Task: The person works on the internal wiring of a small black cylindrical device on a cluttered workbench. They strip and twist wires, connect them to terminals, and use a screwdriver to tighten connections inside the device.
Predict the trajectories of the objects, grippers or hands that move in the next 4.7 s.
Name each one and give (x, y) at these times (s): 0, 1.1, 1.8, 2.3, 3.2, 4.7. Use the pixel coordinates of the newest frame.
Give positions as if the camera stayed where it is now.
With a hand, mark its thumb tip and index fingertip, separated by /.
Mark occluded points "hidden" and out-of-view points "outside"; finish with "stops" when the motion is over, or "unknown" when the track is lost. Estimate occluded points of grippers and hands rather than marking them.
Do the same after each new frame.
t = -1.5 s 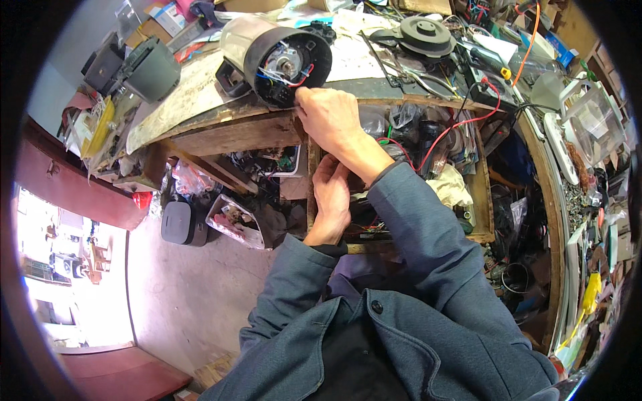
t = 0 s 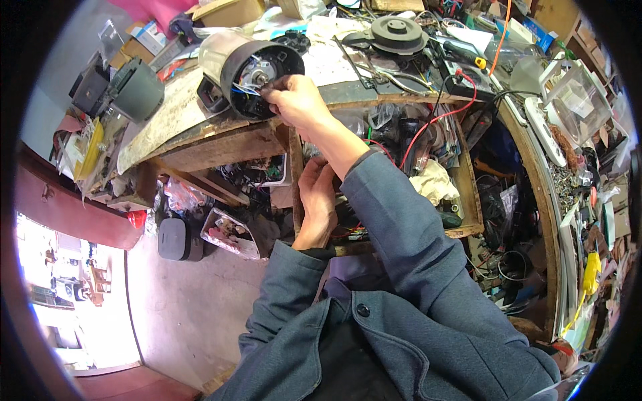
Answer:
red and black multimeter test leads: (389, 154) (389, 155) (403, 159) (383, 150) (383, 150) (357, 171)
right hand: (260, 91)/(265, 99) (263, 91)/(273, 86) (252, 87)/(256, 84) (246, 88)/(258, 83) (270, 89)/(272, 80) (286, 68)/(282, 59)

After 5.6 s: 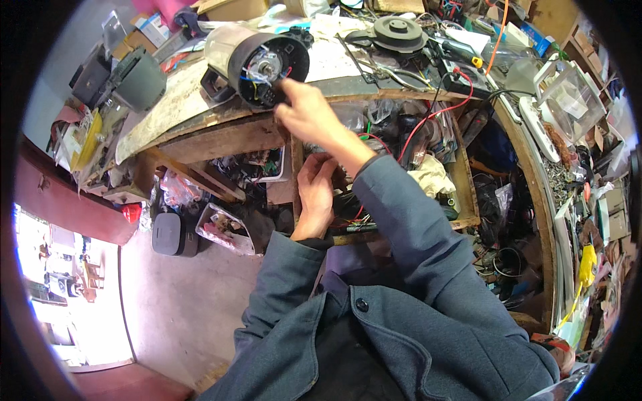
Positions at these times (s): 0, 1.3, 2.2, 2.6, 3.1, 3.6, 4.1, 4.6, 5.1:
round grey lid: (399, 33) (399, 33) (381, 10) (346, 11) (351, 13) stops
large metal scissors: (397, 63) (397, 63) (397, 63) (397, 63) (385, 53) (410, 32) (331, 126) (320, 125) (313, 128)
red and black multimeter test leads: (381, 144) (356, 166) (379, 145) (374, 141) (376, 142) (375, 141) (404, 145) (384, 149) (378, 144)
left hand: (333, 159)/(336, 153) (330, 160)/(332, 157) (344, 158)/(345, 157) (347, 157)/(348, 156) (346, 155)/(347, 155) (341, 154)/(341, 152) (332, 156)/(335, 155) (314, 159)/(318, 153) (309, 157)/(312, 154)
right hand: (281, 102)/(283, 89) (299, 84)/(305, 81) (375, 30)/(384, 1) (349, 30)/outside (387, 54)/(391, 48) (419, 31)/(421, 29) (326, 130)/(339, 149) (311, 117)/(321, 140) (304, 120)/(316, 143)

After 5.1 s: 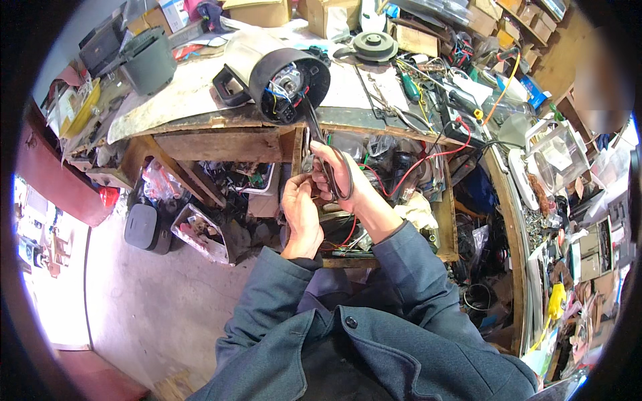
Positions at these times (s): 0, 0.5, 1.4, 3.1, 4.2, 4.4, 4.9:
large metal scissors: (325, 152) (321, 155) (320, 152) (411, 98) stops
red and black multimeter test leads: (375, 176) (373, 174) (374, 175) (360, 204) (394, 170) (393, 166) (401, 164)
left hand: (308, 178)/(311, 175) (305, 180)/(309, 175) (301, 180)/(304, 175) (315, 178)/(318, 176) (302, 173)/(302, 169) (300, 175)/(296, 166) (291, 177)/(287, 167)
right hand: (314, 142)/(321, 166) (311, 143)/(317, 167) (307, 154)/(313, 162) (304, 104)/(308, 96) (275, 126)/(292, 102) (276, 124)/(292, 103) (268, 137)/(285, 116)

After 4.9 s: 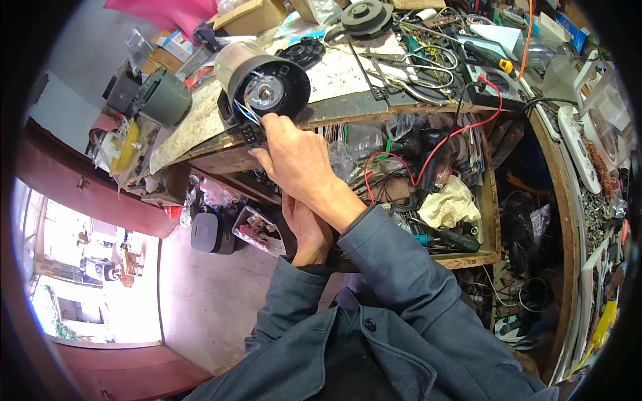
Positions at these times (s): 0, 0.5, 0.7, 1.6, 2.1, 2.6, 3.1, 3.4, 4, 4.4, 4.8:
left hand: (302, 182)/(301, 171) (238, 139)/(235, 131) (256, 128)/(237, 125) (262, 141)/(249, 129) (262, 142)/(249, 131) (259, 138)/(248, 131) (266, 140)/(259, 129) (279, 146)/(270, 133) (275, 151)/(280, 142) (280, 156)/(281, 150) (273, 157)/(272, 147)
right hand: (262, 152)/(271, 127) (271, 150)/(274, 144) (284, 146)/(278, 141) (301, 143)/(293, 138) (285, 145)/(284, 141) (288, 141)/(284, 140) (296, 139)/(283, 129) (296, 140)/(287, 129) (290, 147)/(286, 139) (274, 145)/(285, 142) (283, 135)/(287, 140)

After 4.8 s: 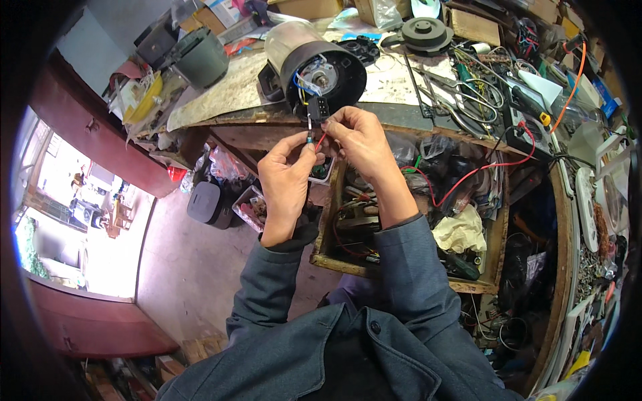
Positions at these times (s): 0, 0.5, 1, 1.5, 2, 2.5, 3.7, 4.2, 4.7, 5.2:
left hand: (312, 144)/(312, 134) (319, 150)/(319, 136) (300, 107)/(296, 100) (311, 110)/(300, 104) (308, 113)/(299, 103) (308, 106)/(295, 105) (320, 119)/(319, 103) (308, 96)/(302, 78) (300, 65)/(290, 53) (303, 76)/(294, 54)
right hand: (326, 125)/(328, 130) (323, 127)/(323, 108) (326, 125)/(324, 109) (322, 126)/(315, 117) (315, 124)/(307, 103) (326, 125)/(314, 107) (330, 106)/(338, 110) (339, 98)/(348, 106) (328, 109)/(338, 112) (408, 90)/(410, 87)

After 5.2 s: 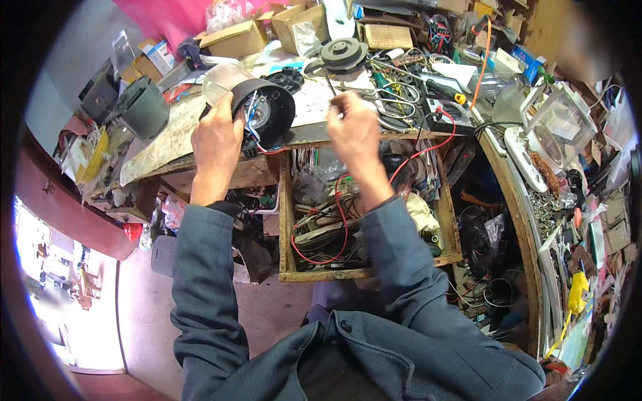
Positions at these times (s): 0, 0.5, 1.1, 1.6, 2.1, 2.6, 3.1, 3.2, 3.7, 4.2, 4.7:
left hand: (240, 113)/(230, 94) (242, 111)/(231, 90) (246, 111)/(231, 95) (243, 107)/(233, 93) (266, 121)/(228, 93) (264, 128)/(228, 95) (264, 130)/(228, 94) stops
right hand: (333, 108)/(335, 105) (383, 121)/(389, 119) (356, 251)/(359, 249) (343, 222)/(339, 214) (267, 119)/(274, 115) (257, 112)/(266, 115) (257, 114)/(262, 119) (257, 113)/(261, 119) (253, 111)/(259, 108) (258, 110)/(264, 116) (260, 109)/(265, 112)

